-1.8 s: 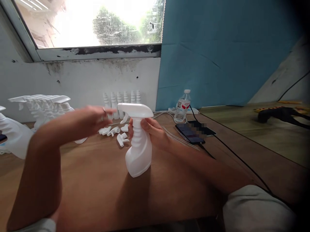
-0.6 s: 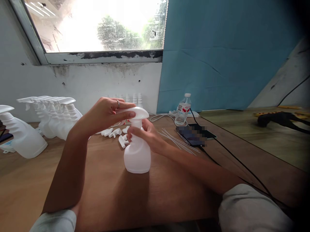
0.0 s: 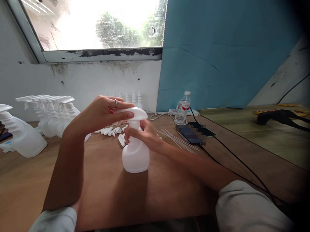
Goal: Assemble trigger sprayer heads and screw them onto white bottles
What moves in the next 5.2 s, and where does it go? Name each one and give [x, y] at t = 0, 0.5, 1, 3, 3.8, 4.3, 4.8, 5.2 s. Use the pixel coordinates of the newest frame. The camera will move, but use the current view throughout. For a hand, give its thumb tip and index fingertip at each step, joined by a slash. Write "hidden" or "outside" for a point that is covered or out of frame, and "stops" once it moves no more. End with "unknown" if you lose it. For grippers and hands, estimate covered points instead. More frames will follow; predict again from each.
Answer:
white spray bottle with trigger head: [136, 146] [136, 147] [137, 148] hidden hidden [40, 132] stops
white trigger sprayer head: hidden hidden hidden [95, 131] [95, 131] [95, 131] [104, 132] [105, 131]
left hand: [133, 115]/[135, 112] [134, 116]/[132, 119] unknown
right hand: [129, 130]/[127, 126] [129, 128]/[128, 130] [135, 129]/[129, 130] [194, 81]/[190, 90] [196, 82]/[194, 95] [167, 126]/[165, 125] [157, 140]/[153, 135] [155, 137]/[154, 135]

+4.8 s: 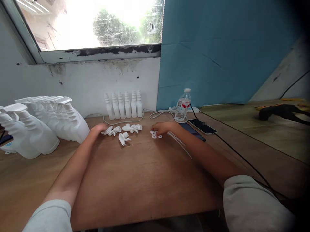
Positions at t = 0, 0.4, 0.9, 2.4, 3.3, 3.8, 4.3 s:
white trigger sprayer head: [104, 131] [105, 130] [129, 135] [142, 157] [146, 157] stops
thin plastic dip tube: hidden hidden hidden hidden hidden [165, 131] [161, 126]
small white washer: hidden hidden [160, 135] [142, 151] hidden hidden hidden
left hand: [110, 127]/[108, 126] [110, 128]/[108, 128] [132, 136]/[130, 124] [144, 161]/[143, 157] [143, 162]/[144, 154] [144, 163]/[143, 148] [146, 163]/[146, 157]
right hand: [158, 138]/[153, 133] [155, 135]/[154, 133] [159, 133]/[157, 134] [148, 157]/[143, 157] [172, 132]/[179, 138] [166, 133]/[168, 137] [156, 137]/[154, 140]

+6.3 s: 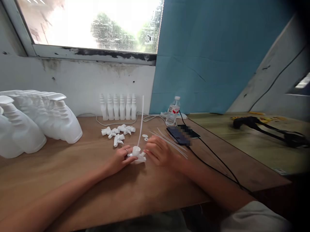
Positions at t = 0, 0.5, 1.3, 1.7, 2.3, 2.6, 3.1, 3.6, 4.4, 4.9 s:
white trigger sprayer head: [138, 155] [146, 139] [181, 110] [200, 109] [221, 107] [208, 108] [154, 112] [142, 111] [132, 111] [133, 112]
white plastic bottle: [104, 108] [104, 108] [103, 108] [103, 102] [120, 123] [125, 128] [146, 143] [135, 143] [134, 146] [134, 147]
thin plastic dip tube: [142, 122] [182, 126] [161, 124] [160, 109] [170, 109] [165, 114] hidden hidden hidden hidden
left hand: [136, 157]/[137, 153] [116, 124]/[115, 115] [107, 114]/[99, 110] [103, 111]/[101, 110] [111, 132]/[112, 123] [115, 136]/[117, 127] [137, 147]/[139, 143] [145, 117]/[145, 106] [135, 112]/[123, 111] [136, 113]/[123, 112]
right hand: [146, 152]/[143, 150] [154, 139]/[145, 132] [174, 115]/[175, 109] [188, 107]/[184, 104] [210, 102]/[204, 102] [195, 107]/[188, 105] [143, 120]/[144, 123] [132, 120]/[138, 117] [134, 124]/[129, 122] [135, 121]/[130, 120]

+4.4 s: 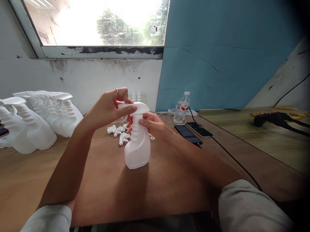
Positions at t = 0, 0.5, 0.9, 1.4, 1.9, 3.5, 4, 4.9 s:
white trigger sprayer head: [136, 108] [137, 109] [138, 109] [137, 110] [138, 110] hidden hidden [17, 103]
white plastic bottle: [138, 147] [138, 148] [138, 148] [138, 149] [139, 149] hidden hidden [43, 133]
right hand: [138, 122]/[133, 120] [139, 119]/[134, 118] [136, 123]/[134, 119] [142, 119]/[134, 119] [135, 122]/[134, 121] [189, 83]/[186, 76] [189, 85]/[186, 77] [153, 138]/[150, 136]

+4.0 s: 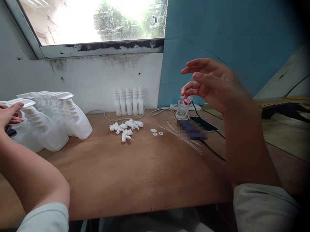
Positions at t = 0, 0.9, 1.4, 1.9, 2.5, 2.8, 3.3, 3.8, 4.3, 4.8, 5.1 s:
white trigger sprayer head: [126, 135] [128, 134] [133, 141] [135, 153] [138, 153] [138, 154] [137, 154] [139, 154] [138, 156] stops
thin plastic dip tube: hidden hidden hidden hidden hidden hidden hidden hidden hidden [171, 124] [164, 119]
small white washer: hidden hidden [153, 132] [140, 147] hidden hidden hidden hidden hidden hidden hidden
right hand: [192, 77]/[188, 68] [156, 134]/[153, 132] [154, 134]/[153, 133] [144, 149]/[142, 146] [144, 151]/[143, 150] [144, 151]/[141, 151] [143, 152]/[136, 145] [160, 129]/[155, 126] [176, 136]/[180, 135] [175, 129]/[176, 129] [160, 129]/[159, 126]

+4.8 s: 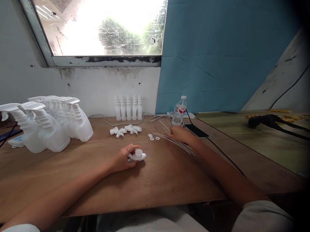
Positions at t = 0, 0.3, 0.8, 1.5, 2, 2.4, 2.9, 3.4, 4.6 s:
white trigger sprayer head: [138, 156] [138, 156] [138, 156] [138, 157] [138, 156] [138, 156] [137, 155] [144, 157] hidden
thin plastic dip tube: [167, 130] [160, 125] [157, 123] [148, 124] [142, 128] [142, 125] [140, 130] [139, 138] hidden
left hand: [135, 161]/[140, 149] [136, 162]/[141, 151] [136, 163]/[141, 151] [136, 163]/[143, 152] [136, 163]/[143, 153] [136, 163]/[142, 151] [137, 162]/[142, 151] [141, 155]/[140, 145] [111, 117]/[109, 109]
right hand: [170, 134]/[171, 135] [156, 133]/[156, 131] [149, 138]/[149, 138] [143, 144]/[144, 146] [143, 147]/[142, 151] [140, 148]/[141, 151] [140, 149]/[143, 153] [153, 155]/[144, 151] unknown

